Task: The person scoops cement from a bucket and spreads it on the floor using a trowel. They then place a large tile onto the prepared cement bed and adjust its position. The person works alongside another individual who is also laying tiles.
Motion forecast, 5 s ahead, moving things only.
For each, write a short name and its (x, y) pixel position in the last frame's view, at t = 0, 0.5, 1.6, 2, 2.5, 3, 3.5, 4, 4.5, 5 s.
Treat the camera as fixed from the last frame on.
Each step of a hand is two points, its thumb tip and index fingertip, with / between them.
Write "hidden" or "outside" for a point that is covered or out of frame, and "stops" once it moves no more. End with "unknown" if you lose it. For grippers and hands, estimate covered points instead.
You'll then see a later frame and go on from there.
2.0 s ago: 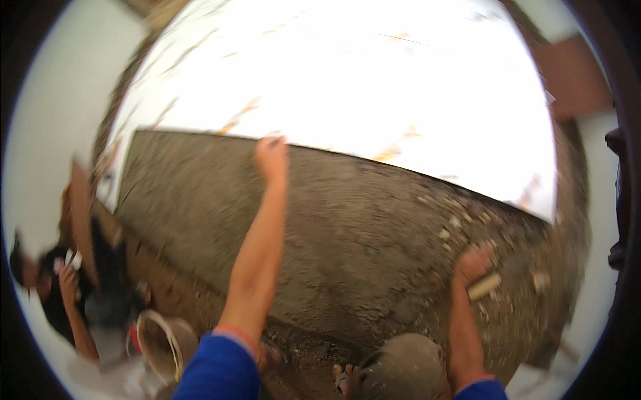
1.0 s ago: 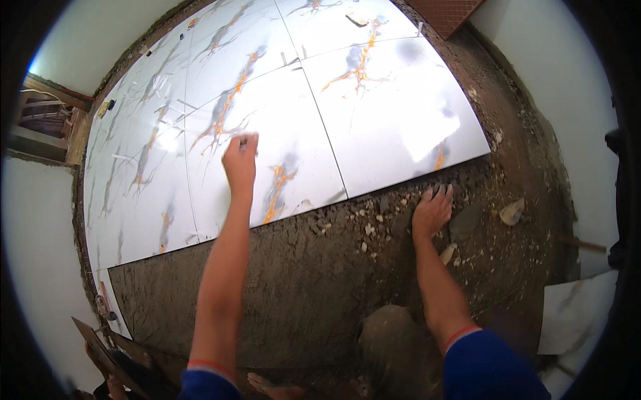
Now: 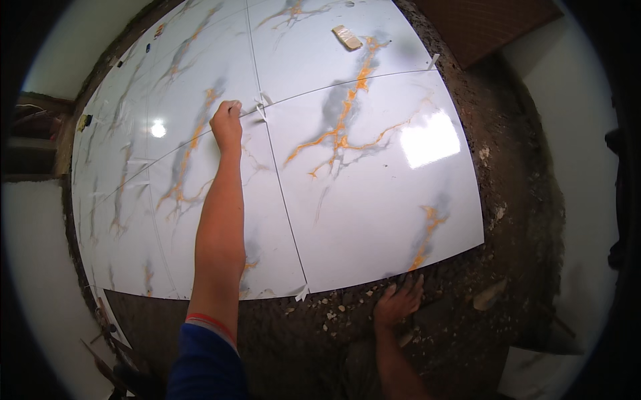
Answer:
white folded tile spacer strip: (238, 105) (249, 101) (234, 106) (239, 111) (238, 112) (213, 117) (253, 101) (249, 94) (246, 90) (218, 103)
left hand: (238, 107)/(237, 107) (242, 107)/(238, 103) (236, 104)/(232, 103) (244, 114)/(239, 114) (243, 112)/(239, 113) (230, 111)/(230, 114) (256, 105)/(256, 99) (263, 97)/(256, 96) (256, 89)/(254, 89) (223, 94)/(239, 102)

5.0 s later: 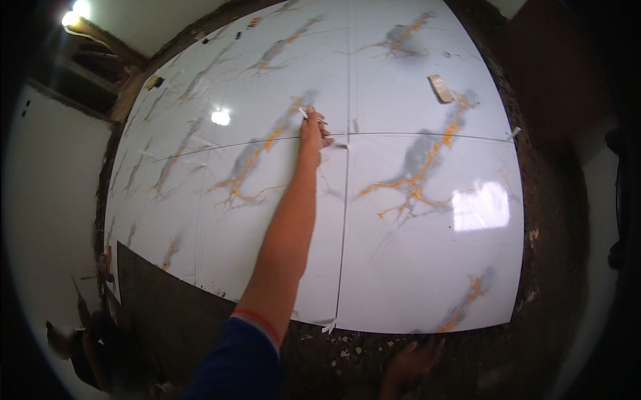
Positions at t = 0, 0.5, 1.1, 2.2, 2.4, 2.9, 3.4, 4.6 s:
white folded tile spacer strip: (304, 114) (342, 123) (295, 244) hidden hidden hidden hidden hidden
left hand: (310, 107)/(322, 119) (353, 131)/(349, 127) (276, 233)/(304, 238) outside outside outside outside outside
right hand: (417, 342)/(437, 338) (415, 342)/(434, 338) (429, 329)/(446, 327) (442, 309)/(460, 309) (438, 309)/(453, 301) (291, 360)/(279, 333) outside outside

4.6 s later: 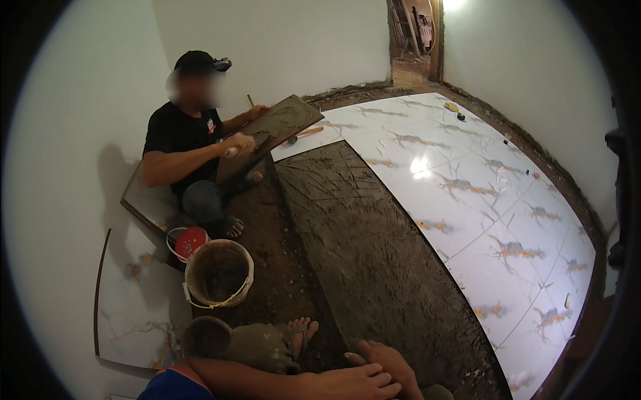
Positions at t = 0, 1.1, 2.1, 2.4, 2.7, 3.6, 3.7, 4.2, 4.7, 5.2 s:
left hand: outside outside/(406, 396) (399, 370)/(404, 353) (352, 385)/(345, 383) outside (302, 208)/(299, 219) (321, 239)/(316, 250) (477, 372)/(453, 369) unknown
right hand: (348, 357)/(361, 350) (375, 366)/(378, 349) (349, 386)/(352, 378) outside outside unknown

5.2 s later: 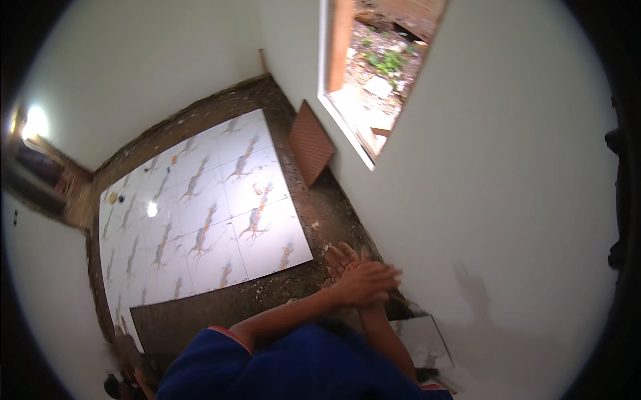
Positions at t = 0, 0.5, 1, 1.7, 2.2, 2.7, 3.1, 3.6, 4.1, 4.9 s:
left hand: (378, 299)/(395, 282) (242, 308)/(244, 307) (310, 308)/(315, 308) (394, 169)/(397, 193) (418, 261)/(416, 282) (417, 325)/(416, 343) (309, 266)/(303, 265) (317, 296)/(319, 302) (284, 283)/(282, 290) (228, 270)/(221, 264)
right hand: (364, 254)/(340, 248) (335, 214)/(334, 226) (341, 192)/(346, 195) (334, 187)/(338, 189) (313, 199)/(317, 201) (340, 204)/(344, 205) (337, 201)/(341, 204) (316, 192)/(319, 194) (309, 212)/(309, 206) (206, 205)/(205, 198)

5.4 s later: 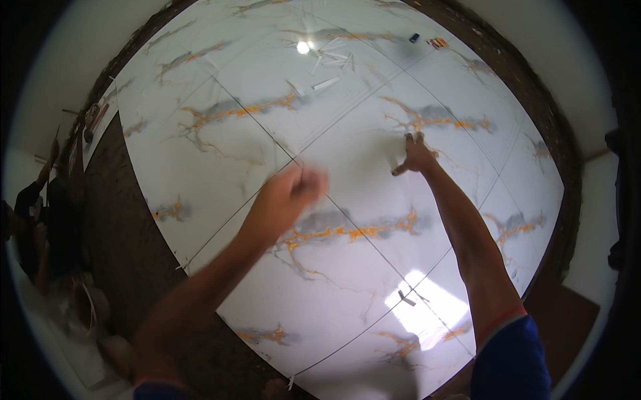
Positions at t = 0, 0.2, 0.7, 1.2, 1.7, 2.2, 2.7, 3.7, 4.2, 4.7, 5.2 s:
bunch of white tile spacer strips: (330, 66) (330, 66) (330, 66) (352, 85) (371, 105) (378, 113) (364, 115) (204, 114) stops
left hand: (320, 197)/(318, 186) (332, 82)/(296, 81) (338, 65)/(305, 53) (381, 92)/(366, 66) (382, 116)/(371, 91) (408, 115)/(387, 89) (376, 118)/(373, 114) (364, 148)/(367, 138) outside outside outside
right hand: (394, 179)/(410, 135) (395, 185)/(411, 139) (389, 192)/(408, 149) (391, 191)/(408, 148) (391, 185)/(409, 141) (390, 183)/(407, 138) (393, 181)/(410, 135) (394, 177)/(412, 129) (402, 165)/(409, 132) (408, 272)/(414, 263) outside

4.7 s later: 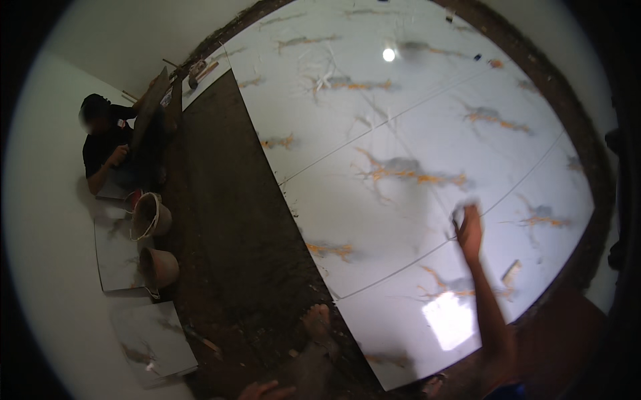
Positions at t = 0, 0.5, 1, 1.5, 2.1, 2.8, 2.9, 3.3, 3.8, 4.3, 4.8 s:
left hand: outside outside outside outside outside outside outside outside (93, 352)/(95, 348) (105, 324)/(110, 321) (173, 293)/(176, 284)
right hand: (454, 226)/(460, 217) outside unknown

